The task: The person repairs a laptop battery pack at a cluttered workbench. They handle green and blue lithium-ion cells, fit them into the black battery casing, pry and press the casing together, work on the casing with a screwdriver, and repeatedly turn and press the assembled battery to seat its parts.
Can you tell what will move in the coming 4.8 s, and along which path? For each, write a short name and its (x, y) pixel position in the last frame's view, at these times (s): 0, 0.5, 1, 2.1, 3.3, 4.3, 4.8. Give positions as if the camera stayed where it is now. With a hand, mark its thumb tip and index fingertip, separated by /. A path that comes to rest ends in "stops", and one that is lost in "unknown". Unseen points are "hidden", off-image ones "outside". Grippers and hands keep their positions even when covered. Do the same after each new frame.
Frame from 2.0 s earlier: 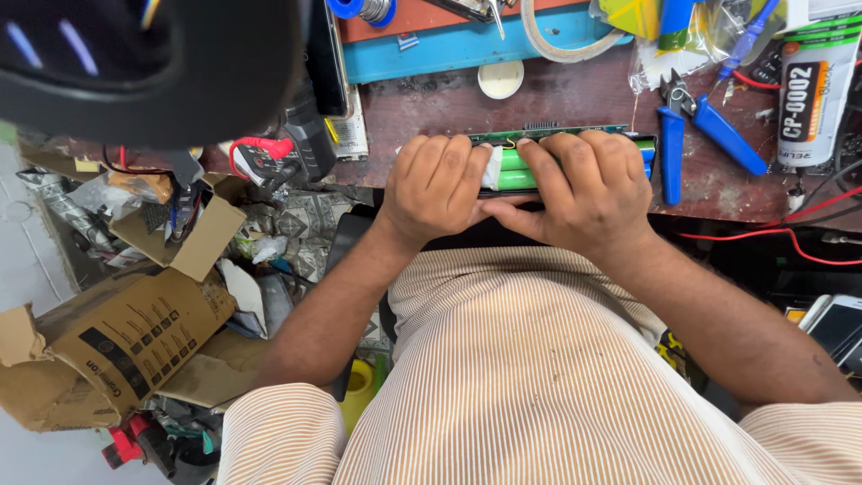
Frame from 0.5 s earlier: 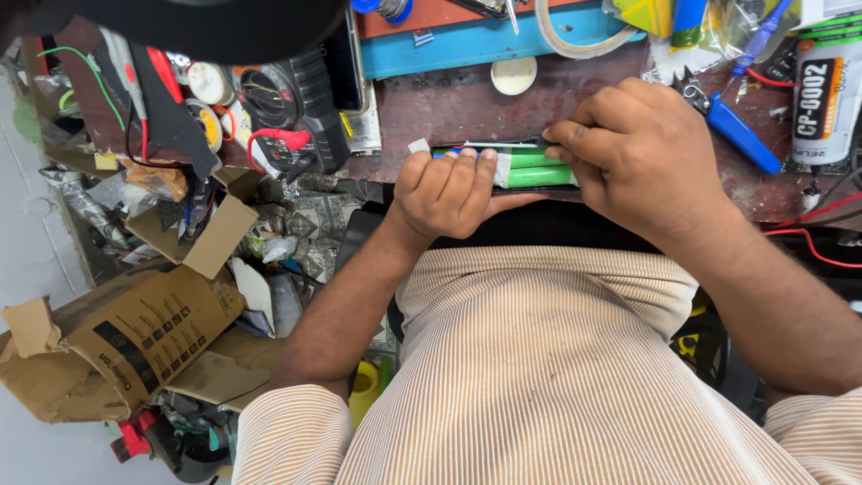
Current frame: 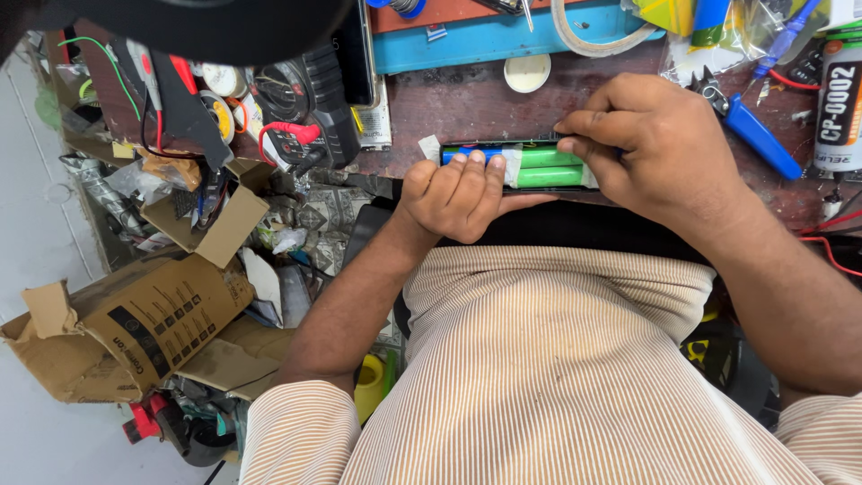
left hand: (549, 192)/(489, 161) (545, 194)/(492, 160) (544, 189)/(495, 158) (560, 195)/(496, 131) (553, 190)/(497, 122) (554, 177)/(522, 134) (561, 172)/(527, 137)
right hand: (565, 144)/(565, 125) (582, 152)/(572, 138) (571, 143)/(568, 128) (558, 145)/(575, 123) (650, 155)/(677, 119) (598, 180)/(611, 151) (593, 176)/(599, 146)

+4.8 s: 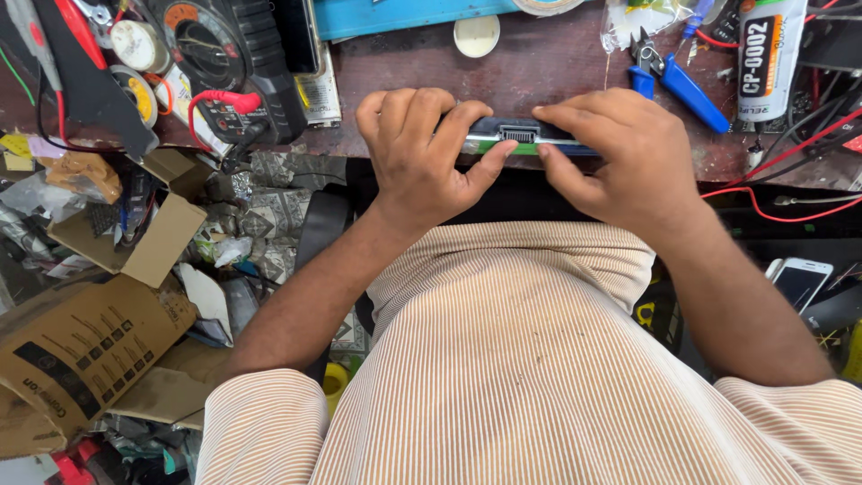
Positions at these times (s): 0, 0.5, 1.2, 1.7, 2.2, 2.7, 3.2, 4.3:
battery casing with green and blue cells: (512, 139) (510, 138) (514, 136) (516, 140) (514, 143) (512, 136) (511, 124) (511, 113)
left hand: (515, 145)/(479, 113) (518, 146)/(481, 110) (506, 134)/(502, 101) (512, 135)/(510, 119) (509, 129)/(506, 126) (514, 135)/(511, 89) (479, 129)/(455, 100) (494, 118)/(447, 90)
right hand: (545, 148)/(548, 117) (541, 142)/(540, 120) (540, 137)/(540, 114) (529, 143)/(539, 119) (523, 142)/(528, 124) (536, 137)/(539, 116) (530, 132)/(545, 102) (573, 142)/(608, 90)

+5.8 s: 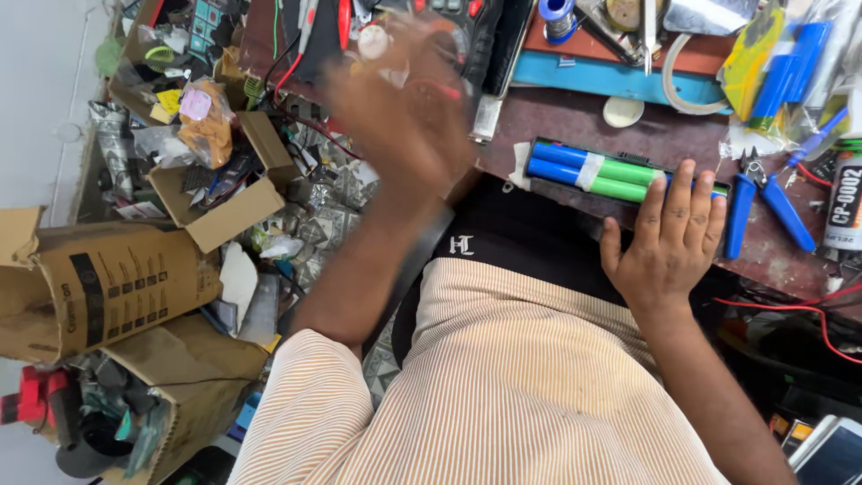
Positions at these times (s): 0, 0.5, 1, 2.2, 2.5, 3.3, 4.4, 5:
battery casing with green and blue cells: (625, 179) (625, 173) (622, 174) (617, 178) (619, 162) (620, 170) stops
black battery cover with label: hidden hidden outside (616, 230) (605, 185) (607, 195) stops
right hand: (610, 211)/(660, 168) (606, 199)/(643, 146) (607, 214)/(655, 167) (672, 259)/(655, 249) (728, 244)/(788, 201) (660, 234)/(676, 190) (657, 230)/(676, 189) (636, 232)/(649, 174)

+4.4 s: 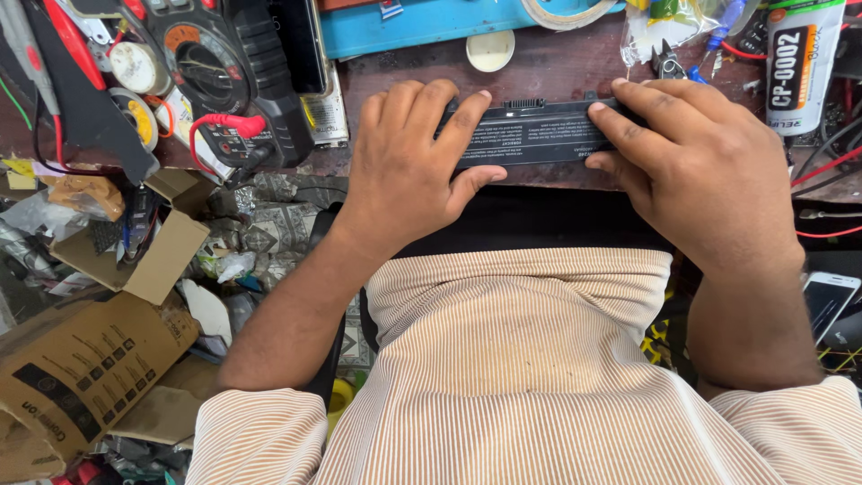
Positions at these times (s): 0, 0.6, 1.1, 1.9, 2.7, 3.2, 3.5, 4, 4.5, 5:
battery casing with green and blue cells: (525, 108) (530, 107) (524, 105) (536, 83) (532, 92) (526, 95) (527, 120) (548, 140) (521, 142) (586, 129)
black battery cover with label: (523, 137) (528, 139) (519, 136) (533, 107) (527, 119) (524, 124) (527, 150) (545, 166) (522, 163) (607, 131)
left hand: (505, 180)/(480, 97) (525, 175)/(499, 89) (470, 183)/(455, 86) (430, 102)/(416, 62) (475, 159)/(430, 87) (499, 153)/(473, 80) (458, 118)/(466, 99) (468, 141)/(500, 120) (514, 173)/(473, 111) (533, 217)/(516, 177)
right hand: (588, 160)/(596, 107) (567, 169)/(561, 98) (565, 167)/(561, 98) (584, 153)/(553, 114) (586, 156)/(554, 115) (577, 168)/(551, 111) (551, 182)/(578, 89) (584, 164)/(645, 79) (556, 165)/(604, 94) (601, 128)/(619, 48)

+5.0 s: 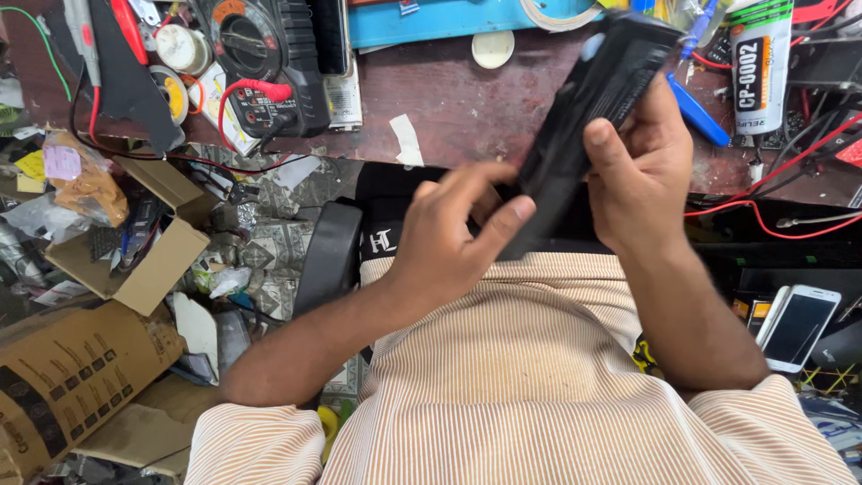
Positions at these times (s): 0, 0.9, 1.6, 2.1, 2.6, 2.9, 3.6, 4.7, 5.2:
battery casing with green and blue cells: (576, 128) (542, 237) (534, 241) (487, 239) (482, 196) (498, 203) (487, 192) (539, 327) (538, 336)
black battery cover with label: (595, 132) (556, 247) (544, 257) (487, 252) (475, 211) (478, 213) (484, 218) (539, 343) (536, 352)
left hand: (528, 211)/(512, 179) (552, 275)/(553, 183) (540, 277)/(549, 198) (477, 191)/(459, 212) (485, 162)/(426, 177) (525, 167)/(448, 200) (467, 129)/(413, 186) (517, 339)/(516, 310) (510, 331)/(501, 329)
right hand: (590, 126)/(604, 61) (570, 256)/(580, 169) (548, 289)/(552, 193) (470, 247)/(480, 207) (483, 216)/(496, 184) (486, 211)/(510, 206) (534, 206)/(544, 173) (576, 359)/(569, 321) (595, 363)/(586, 321)

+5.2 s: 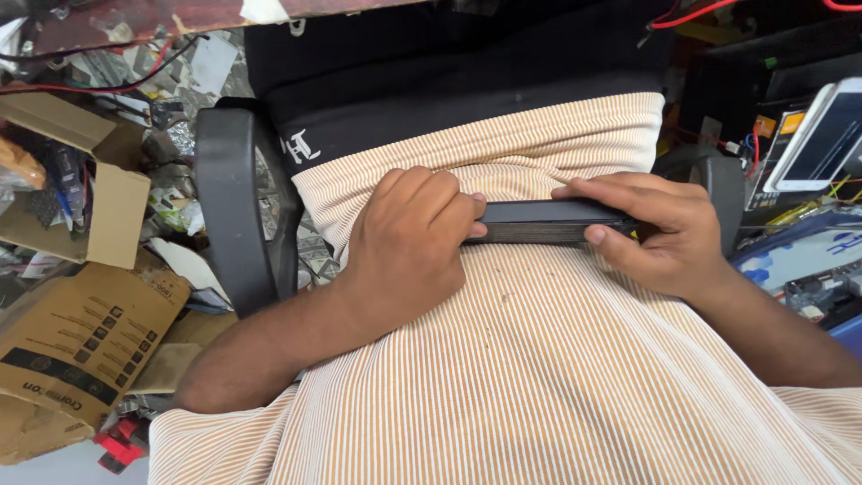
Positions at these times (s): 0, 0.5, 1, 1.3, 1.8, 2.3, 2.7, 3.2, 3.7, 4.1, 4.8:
battery casing with green and blue cells: (519, 214) (524, 215) (538, 223) (519, 195) (485, 165) (484, 170) (485, 152) (450, 107) (425, 169) (446, 188) (457, 159)
black battery cover with label: (519, 233) (524, 234) (553, 240) (530, 218) (493, 184) (483, 183) (485, 169) (453, 126) (428, 185) (449, 199) (460, 169)
left hand: (484, 218)/(472, 218) (508, 229)/(492, 213) (542, 245)/(527, 212) (524, 218)/(512, 170) (480, 195)/(480, 109) (491, 183)/(484, 138) (478, 163)/(465, 106) (442, 128)/(425, 95) (421, 204)/(398, 151) (444, 201)/(435, 176) (458, 182)/(433, 172)
right hand: (589, 228)/(575, 183) (588, 226)/(609, 193) (578, 250)/(581, 208) (570, 246)/(591, 161) (477, 194)/(489, 123) (488, 187)/(496, 163) (474, 180)/(495, 119) (450, 142)/(456, 78) (449, 185)/(439, 150) (452, 207)/(444, 174) (469, 182)/(471, 146)

